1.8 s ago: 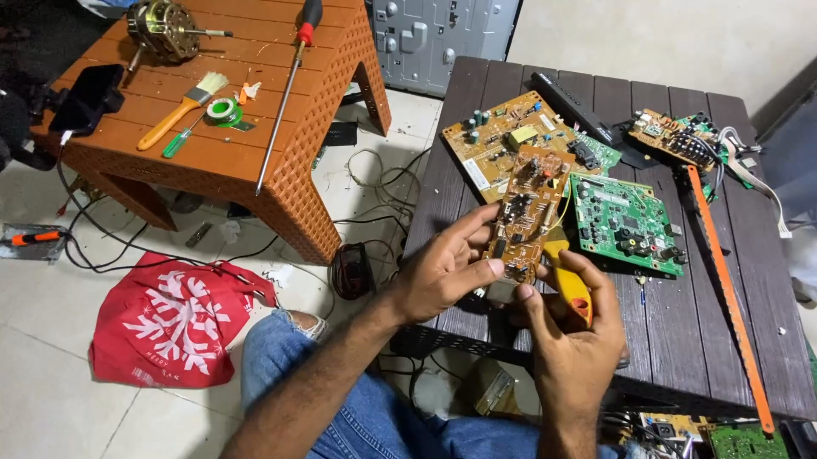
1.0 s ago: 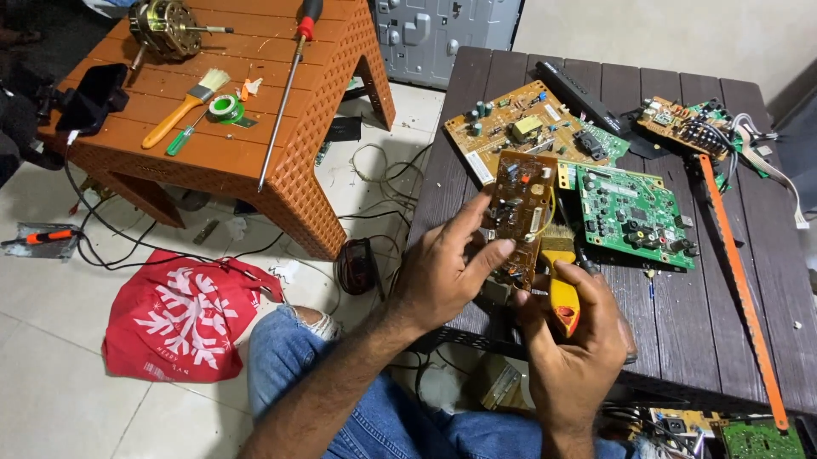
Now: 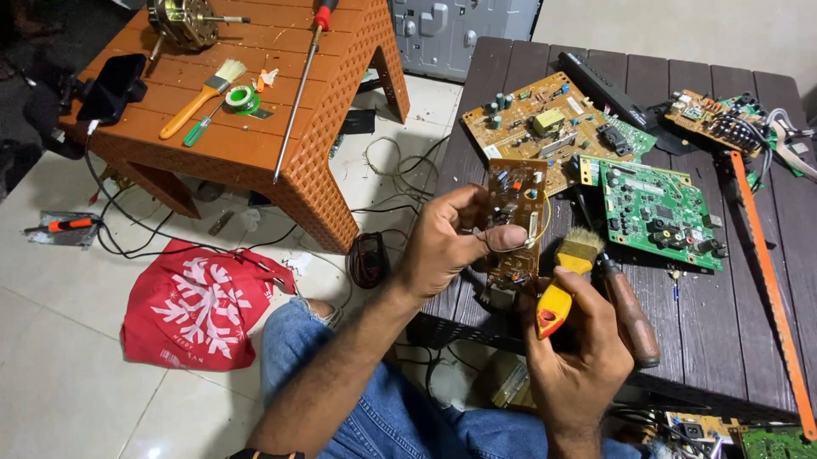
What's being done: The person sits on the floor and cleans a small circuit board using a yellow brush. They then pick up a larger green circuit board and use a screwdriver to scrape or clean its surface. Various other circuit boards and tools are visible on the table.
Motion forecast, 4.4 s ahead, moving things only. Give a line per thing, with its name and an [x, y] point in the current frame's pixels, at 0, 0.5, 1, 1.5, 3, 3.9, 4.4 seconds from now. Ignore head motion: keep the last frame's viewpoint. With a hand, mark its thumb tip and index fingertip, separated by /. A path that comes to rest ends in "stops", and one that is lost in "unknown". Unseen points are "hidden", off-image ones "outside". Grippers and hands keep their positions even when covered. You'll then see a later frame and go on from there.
small narrow brown circuit board: [516, 227] [508, 222] [508, 223] [515, 223] [516, 233] [511, 183] [523, 203]
yellow brush with red handle tip: [566, 280] [562, 278] [572, 280] [586, 271] [580, 263] [580, 262] [562, 259]
left hand: [518, 236]/[514, 212] [523, 226]/[522, 202] [514, 225]/[520, 198] [505, 227]/[508, 188] [489, 217]/[491, 176] [475, 209]/[474, 169] [482, 230]/[495, 196]
right hand: [525, 298]/[562, 271] [523, 303]/[555, 273] [532, 303]/[567, 273] [525, 311]/[588, 260] [559, 303]/[590, 250] [607, 311]/[591, 245] [550, 302]/[561, 251]

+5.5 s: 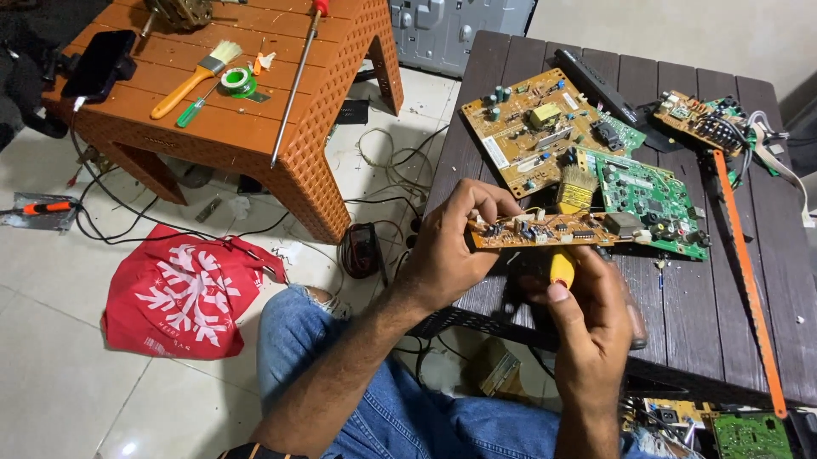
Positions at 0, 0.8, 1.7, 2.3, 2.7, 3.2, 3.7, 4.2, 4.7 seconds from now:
small narrow brown circuit board: [551, 231] [556, 231] [566, 219] stops
yellow brush with red handle tip: [563, 255] [570, 262] [575, 246] [634, 230] [631, 233] [625, 237] [613, 235] stops
large tan circuit board with green underside: [535, 128] [535, 128] [535, 128] [535, 128] [538, 128] [547, 67] [535, 136] [512, 146] [517, 139]
left hand: [501, 241]/[488, 223] [520, 253]/[536, 226] [532, 268]/[553, 219] [513, 171]/[514, 131] [512, 104]/[494, 101] [528, 39]/[517, 14] [504, 111]/[510, 71] [475, 133]/[444, 56] [493, 166]/[470, 15]
right hand: [559, 287]/[571, 246] [567, 277]/[578, 235] [576, 289]/[585, 245] [607, 291]/[626, 247] [602, 290]/[624, 248] [610, 283]/[636, 241] [602, 227]/[679, 180] [568, 179]/[569, 191] [571, 207]/[576, 194]

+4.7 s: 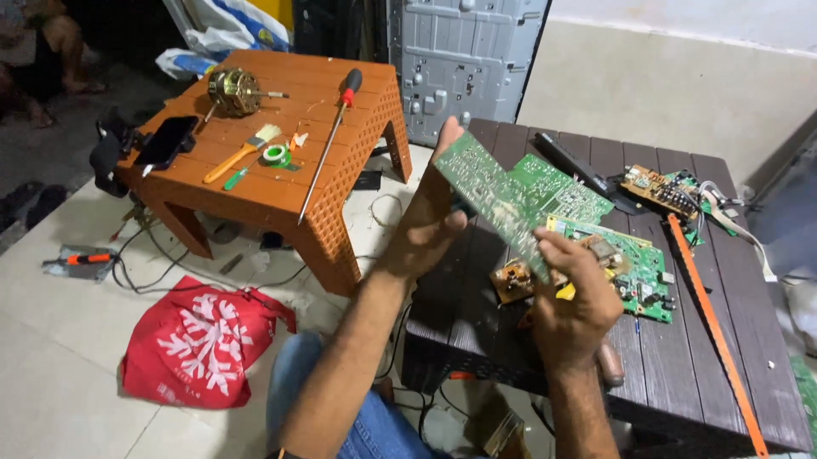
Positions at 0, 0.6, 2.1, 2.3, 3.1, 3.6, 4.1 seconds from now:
large tan circuit board with green underside: [493, 201] [520, 194] [493, 190] [476, 193] [482, 201] [474, 205] [473, 201]
left hand: [467, 218]/[452, 117] [512, 180]/[521, 146] [478, 167]/[493, 178] [444, 164]/[460, 165] [464, 178]/[479, 180] [446, 171]/[454, 137] [446, 198]/[467, 189]
right hand: [540, 255]/[541, 244] [519, 249]/[541, 220] [477, 272]/[495, 234] [479, 267]/[489, 234] [480, 268]/[482, 236] [504, 448]/[486, 437] [455, 365]/[461, 379]

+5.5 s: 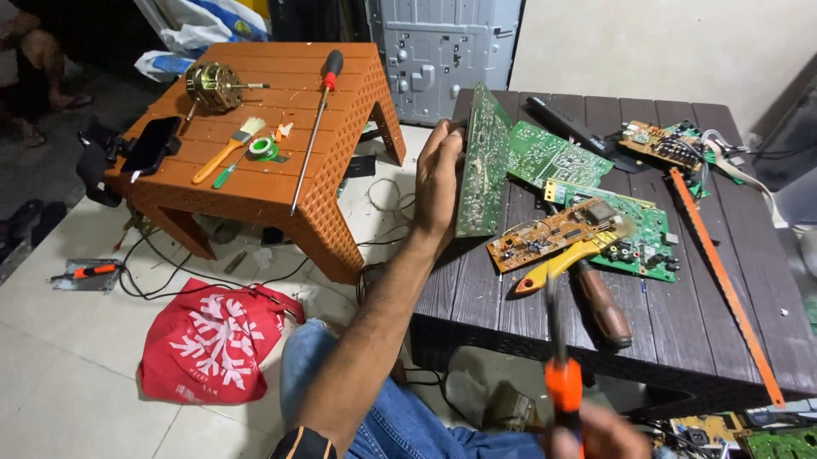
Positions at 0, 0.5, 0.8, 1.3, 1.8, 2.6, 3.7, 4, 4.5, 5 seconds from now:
large tan circuit board with green underside: [483, 166] [504, 162] [501, 162] [499, 165] [502, 167] [509, 167] [512, 169] [515, 168] [517, 169] [522, 173]
orange and black soldering iron: hidden [542, 244] [533, 238] [534, 236] [538, 241] [548, 243] [554, 248] [556, 248] [556, 249] [566, 257]
left hand: [456, 138]/[452, 123] [477, 129]/[487, 160] [473, 134]/[499, 141] [472, 138]/[496, 149] [479, 138]/[508, 136] [484, 136]/[514, 136] [494, 142]/[517, 132] [501, 145]/[520, 132] [501, 145]/[522, 137] [507, 150]/[528, 138]

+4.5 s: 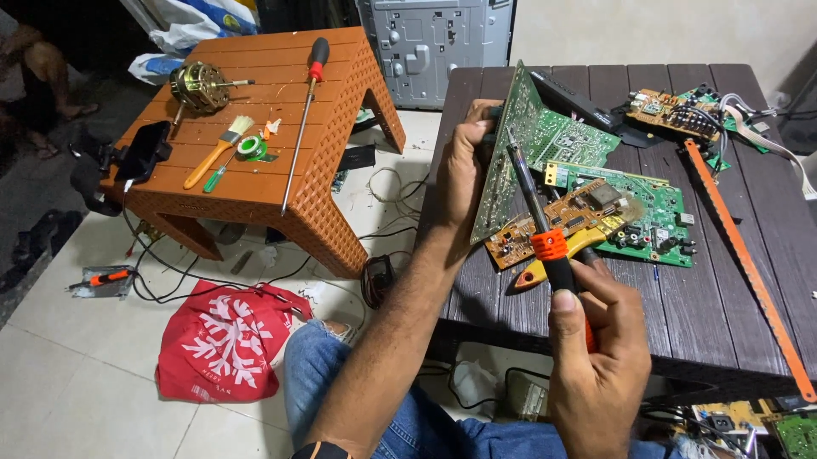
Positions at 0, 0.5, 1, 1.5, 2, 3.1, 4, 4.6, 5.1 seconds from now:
large tan circuit board with green underside: [507, 157] [513, 160] [510, 163] [509, 163] [512, 163] [546, 159] [536, 187] [526, 170] [507, 164]
orange and black soldering iron: [549, 245] [560, 255] [551, 255] [539, 257] [538, 260] [558, 269] [550, 301] [634, 336] [723, 372]
left hand: [489, 131]/[510, 121] [495, 136]/[517, 122] [497, 140]/[514, 130] [502, 142]/[512, 140] [489, 140]/[501, 147] [526, 137]/[548, 151] [519, 178]/[538, 187] [507, 150]/[538, 154] [485, 133]/[518, 127]
right hand: [561, 298]/[571, 271] [573, 309]/[584, 281] [567, 311]/[575, 279] [543, 315]/[559, 287] [537, 319]/[553, 292] [556, 322]/[579, 303] [544, 352]/[570, 337] unknown

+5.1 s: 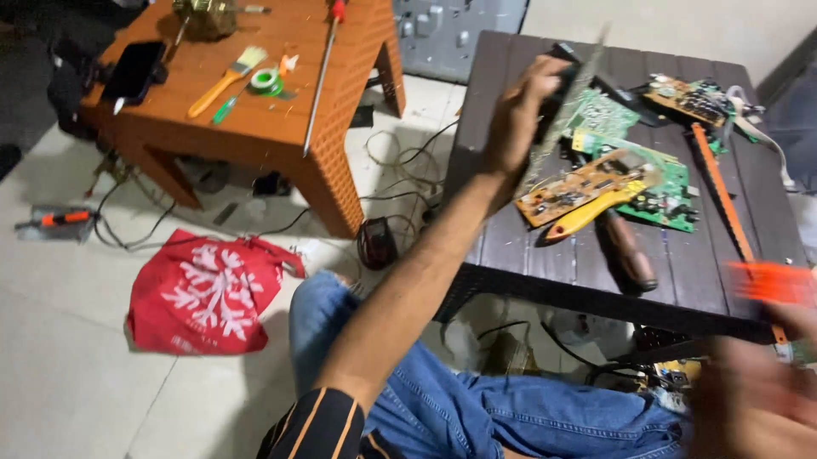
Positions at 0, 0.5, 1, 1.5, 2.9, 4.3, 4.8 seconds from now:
large tan circuit board with green underside: [564, 112] [558, 112] [559, 112] [562, 108] [579, 98] [568, 97] [570, 98]
orange and black soldering iron: [772, 284] [588, 198] [572, 208] [570, 206] [594, 173] stops
left hand: [552, 77]/[580, 77] [537, 83]/[566, 89] [534, 86]/[559, 80] [537, 88]/[559, 85] [584, 58]/[578, 73] [566, 66]/[567, 86] [569, 64]/[567, 86]
right hand: [678, 323]/[718, 297] [586, 241]/[602, 215] [574, 251]/[588, 223] [567, 253]/[588, 224] [579, 221]/[601, 199] [589, 214]/[600, 191] [582, 217]/[601, 196]

